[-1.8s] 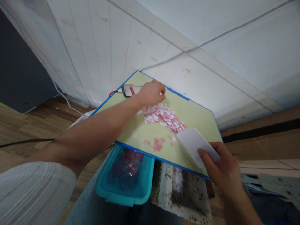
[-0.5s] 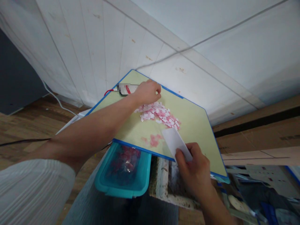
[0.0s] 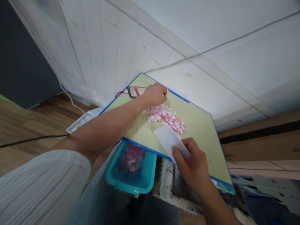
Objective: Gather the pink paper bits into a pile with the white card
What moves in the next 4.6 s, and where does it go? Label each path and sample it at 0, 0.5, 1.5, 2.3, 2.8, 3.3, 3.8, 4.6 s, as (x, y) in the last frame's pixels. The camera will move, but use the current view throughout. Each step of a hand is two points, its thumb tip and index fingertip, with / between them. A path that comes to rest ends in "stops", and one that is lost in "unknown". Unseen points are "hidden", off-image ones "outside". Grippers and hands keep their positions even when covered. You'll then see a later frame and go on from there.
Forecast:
white card: (171, 142) (176, 141) (164, 148) (166, 149) (157, 147) (194, 139) (195, 142) (192, 141)
left hand: (165, 97)/(165, 96) (167, 93)/(168, 92) (119, 109)/(121, 99) (122, 107)/(117, 101) stops
right hand: (174, 150)/(177, 151) (182, 150)/(179, 145) (172, 159)/(167, 150) (173, 161)/(168, 150) (161, 153)/(159, 146) (193, 149)/(189, 143) (196, 149)/(193, 143) (196, 149)/(193, 144)

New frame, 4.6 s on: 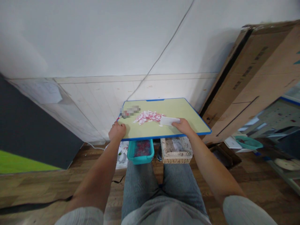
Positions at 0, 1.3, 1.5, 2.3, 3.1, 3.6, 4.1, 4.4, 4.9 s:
white card: (170, 121) (183, 126) (185, 127) (184, 120) (183, 124) (176, 113) (159, 110) (162, 108) (164, 109)
left hand: (122, 125)/(118, 124) (123, 124)/(118, 124) (123, 124)/(118, 124) (123, 124)/(118, 124) (123, 126)/(120, 124) (129, 114)/(130, 111) (136, 113)/(136, 114) (140, 125)/(137, 127) (141, 126)/(139, 128)
right hand: (173, 124)/(172, 123) (187, 127)/(186, 127) (189, 127)/(187, 127) (186, 122)/(186, 121) (185, 125)/(185, 125) (176, 114)/(176, 115) (160, 111)/(161, 110) (163, 108)/(164, 107) (166, 109)/(166, 108)

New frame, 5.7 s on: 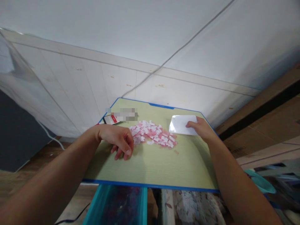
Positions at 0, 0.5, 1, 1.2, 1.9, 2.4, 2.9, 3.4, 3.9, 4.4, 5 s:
white card: (183, 125) (179, 131) (175, 129) (183, 127) (183, 129) (184, 133) (186, 133) (190, 127) (188, 125) (185, 123) (188, 127)
right hand: (187, 125)/(186, 123) (183, 132)/(181, 128) (178, 132)/(176, 126) (186, 126)/(186, 124) (187, 133)/(184, 128) (189, 137)/(187, 132) (190, 136)/(189, 132) (194, 131)/(192, 125) unknown

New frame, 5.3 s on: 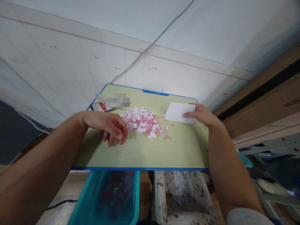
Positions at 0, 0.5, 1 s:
white card: (180, 113) (186, 116) (182, 118)
right hand: (184, 116)/(182, 112) (188, 117)/(186, 112) (186, 122)/(184, 117)

